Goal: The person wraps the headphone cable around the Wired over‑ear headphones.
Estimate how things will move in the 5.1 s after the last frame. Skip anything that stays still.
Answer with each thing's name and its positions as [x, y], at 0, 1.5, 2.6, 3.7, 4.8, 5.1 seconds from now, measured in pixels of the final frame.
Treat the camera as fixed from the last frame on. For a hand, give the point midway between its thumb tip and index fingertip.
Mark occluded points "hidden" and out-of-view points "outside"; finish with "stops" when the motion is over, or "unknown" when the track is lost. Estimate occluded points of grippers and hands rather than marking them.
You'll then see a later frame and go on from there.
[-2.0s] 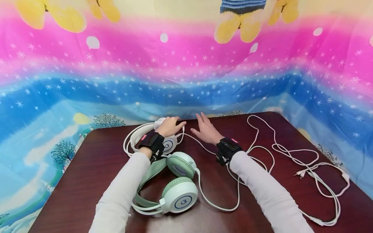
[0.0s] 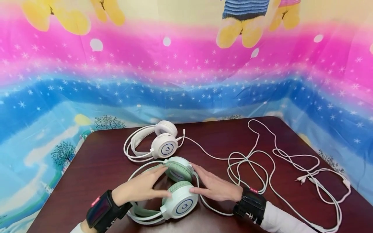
green and white wired over-ear headphones: [167, 190] [166, 189] [175, 159] [187, 148] [190, 142] [190, 142]
left hand: [170, 181] [163, 208] [173, 182] [180, 171] [166, 134] [166, 140]
right hand: [190, 175] [190, 177] [203, 149] [213, 140] [217, 132] [216, 132]

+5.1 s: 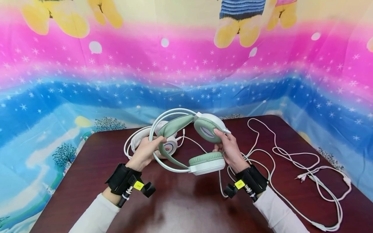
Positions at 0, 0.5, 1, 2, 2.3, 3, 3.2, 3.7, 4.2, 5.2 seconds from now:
green and white wired over-ear headphones: [189, 142] [187, 141] [187, 142] [185, 140] [184, 141] [176, 135] [175, 134] [175, 132] [177, 129] [176, 123]
left hand: [165, 140] [163, 138] [163, 140] [158, 136] [154, 131] [144, 128] [142, 127] [144, 127] [147, 124] [142, 125]
right hand: [215, 131] [214, 127] [212, 126] [208, 124] [208, 125] [216, 141] [215, 140] [210, 136] [196, 138] [177, 175]

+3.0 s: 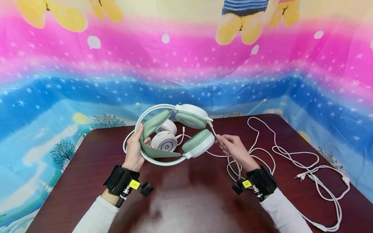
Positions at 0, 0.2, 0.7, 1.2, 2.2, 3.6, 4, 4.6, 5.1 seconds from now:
green and white wired over-ear headphones: [176, 134] [175, 133] [175, 131] [177, 128] [176, 122] [192, 152] [193, 156] [193, 158] [187, 148]
left hand: [144, 126] [142, 126] [144, 125] [146, 123] [142, 123] [157, 137] [160, 140] [163, 141] [158, 135]
right hand: [216, 140] [215, 139] [210, 135] [197, 137] [177, 174] unknown

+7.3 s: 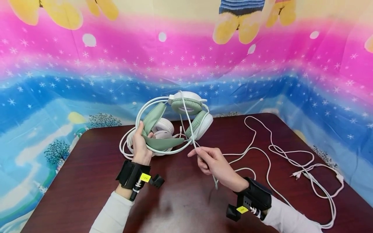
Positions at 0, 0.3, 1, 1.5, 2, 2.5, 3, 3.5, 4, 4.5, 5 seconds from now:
green and white wired over-ear headphones: [174, 122] [171, 119] [174, 121] [178, 125] [177, 125] [179, 129] [179, 133] [181, 137] [182, 143] [182, 146] [181, 150]
left hand: [143, 122] [139, 122] [140, 123] [144, 124] [142, 125] [143, 125] [145, 126] [148, 129] [150, 131] [152, 133] [153, 135]
right hand: [192, 154] [193, 161] [196, 169] [201, 168] [203, 166] [210, 165] [212, 152] [212, 139] [215, 137] [213, 135] [213, 138]

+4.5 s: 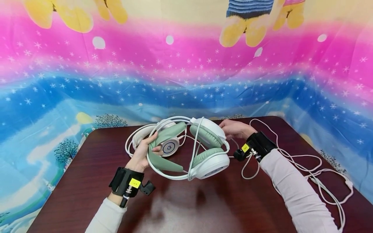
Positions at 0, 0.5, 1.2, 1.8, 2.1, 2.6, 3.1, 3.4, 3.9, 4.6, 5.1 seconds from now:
green and white wired over-ear headphones: [189, 148] [188, 151] [187, 160] [187, 165] [187, 166] [188, 166] [187, 161] [187, 158] [185, 150] [183, 143] [181, 137]
left hand: [159, 134] [161, 136] [161, 141] [162, 143] [164, 143] [165, 144] [163, 141] [161, 139] [156, 137] [156, 133] [153, 130]
right hand: [219, 137] [219, 140] [235, 139] [238, 130] [232, 124] [227, 113] [218, 113] [213, 119] [205, 128] [202, 135] [198, 144]

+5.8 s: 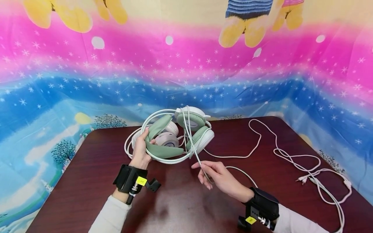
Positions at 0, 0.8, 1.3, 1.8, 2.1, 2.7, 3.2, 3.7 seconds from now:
green and white wired over-ear headphones: [178, 134] [175, 131] [177, 131] [178, 131] [179, 132] [183, 137] [184, 139] [186, 146]
left hand: [148, 129] [144, 127] [145, 128] [145, 128] [146, 128] [150, 129] [152, 130] [156, 134]
right hand: [196, 168] [205, 195] [208, 194] [213, 191] [218, 189] [220, 177] [224, 170] [223, 152]

